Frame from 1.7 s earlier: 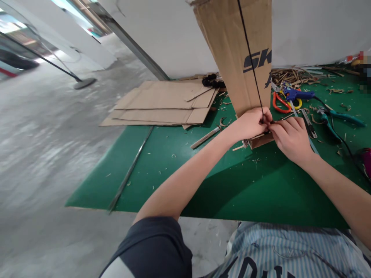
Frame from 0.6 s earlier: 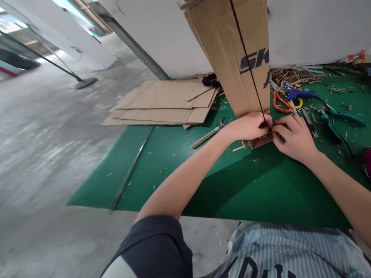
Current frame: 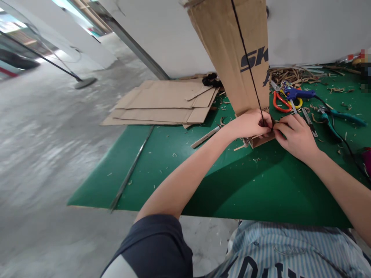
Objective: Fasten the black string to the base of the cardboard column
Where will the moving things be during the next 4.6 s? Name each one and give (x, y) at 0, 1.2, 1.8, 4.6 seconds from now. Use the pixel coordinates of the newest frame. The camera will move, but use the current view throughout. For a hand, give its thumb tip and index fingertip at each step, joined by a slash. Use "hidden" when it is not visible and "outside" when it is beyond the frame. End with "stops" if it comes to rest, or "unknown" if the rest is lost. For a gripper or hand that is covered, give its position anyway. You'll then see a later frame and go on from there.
left hand: (267, 131)/(270, 133) (268, 129)/(272, 130) (270, 131)/(271, 134) (277, 126)/(278, 121)

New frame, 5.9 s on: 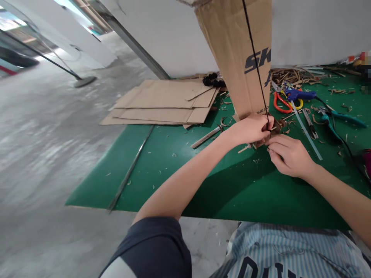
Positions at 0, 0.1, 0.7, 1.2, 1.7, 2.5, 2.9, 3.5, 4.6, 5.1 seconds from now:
left hand: (267, 134)/(269, 134) (268, 133)/(269, 134) (268, 132)/(270, 132) (256, 132)/(259, 137) (261, 131)/(266, 133) (270, 128)/(266, 133) (266, 130)/(266, 133) (261, 129)/(264, 136) (264, 129)/(265, 134) (265, 130)/(265, 131)
right hand: (272, 151)/(267, 157) (274, 150)/(271, 158) (279, 147)/(280, 159) (277, 135)/(290, 134) (275, 134)/(276, 138) (271, 138)/(263, 133) (270, 142)/(264, 136) (271, 137)/(269, 138) (272, 135)/(276, 137) (272, 133)/(270, 137)

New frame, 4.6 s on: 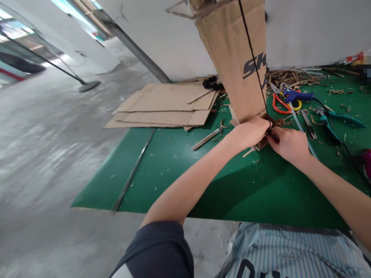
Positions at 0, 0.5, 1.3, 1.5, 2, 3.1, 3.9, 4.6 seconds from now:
left hand: (262, 131)/(264, 135) (263, 131)/(264, 132) (264, 128)/(265, 131) (262, 129)/(265, 130) (263, 128)/(265, 132) (264, 129)/(265, 132) (263, 135)/(267, 135) (257, 142)/(257, 146)
right hand: (271, 136)/(275, 138) (271, 134)/(269, 138) (271, 135)/(270, 137) (270, 139)/(268, 140) (268, 137)/(268, 135) (272, 134)/(270, 134) (279, 148)/(282, 153) (269, 151)/(272, 158)

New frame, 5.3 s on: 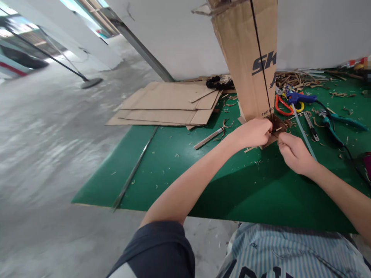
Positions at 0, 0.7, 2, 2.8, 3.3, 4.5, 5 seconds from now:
tall cardboard column: (250, 65) (252, 64) (247, 65) (246, 65) (251, 65) (243, 65) (238, 67)
black string: (262, 65) (263, 65) (257, 65) (257, 65) (263, 65) (257, 68) (253, 69)
right hand: (281, 144)/(286, 150) (286, 139)/(290, 146) (282, 133)/(279, 136) (272, 142)/(269, 142) (272, 137)/(272, 141) (273, 135)/(273, 138) (273, 134)/(271, 137)

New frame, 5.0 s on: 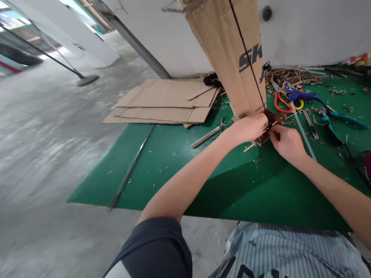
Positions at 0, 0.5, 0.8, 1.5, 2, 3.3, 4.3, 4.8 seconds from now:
tall cardboard column: (235, 63) (233, 64) (242, 62) (241, 62) (240, 62) (244, 62) (237, 63) (237, 63)
black string: (250, 65) (248, 65) (256, 63) (257, 62) (255, 61) (258, 63) (253, 63) (252, 63)
right hand: (272, 133)/(269, 136) (271, 128)/(275, 134) (272, 129)/(275, 134) (269, 132)/(270, 127) (274, 125)/(278, 128) (272, 138)/(272, 140) (278, 135)/(279, 139) (271, 137)/(270, 139)

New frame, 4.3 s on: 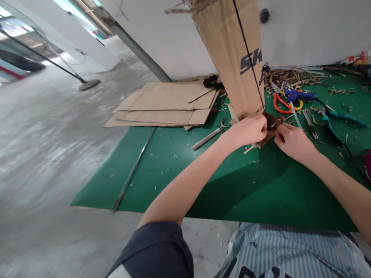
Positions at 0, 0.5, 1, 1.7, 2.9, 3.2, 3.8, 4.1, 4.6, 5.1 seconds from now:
left hand: (264, 133)/(264, 135) (262, 135)/(261, 136) (269, 125)/(263, 135) (270, 133)/(260, 139) (258, 131)/(262, 133) stops
right hand: (278, 135)/(279, 140) (271, 137)/(270, 139) (265, 133)/(266, 137) (268, 135)/(262, 129) (269, 140)/(267, 141) (269, 137)/(270, 139) (271, 133)/(273, 137) (270, 138)/(269, 138) (269, 138)/(269, 142) (271, 135)/(275, 139)

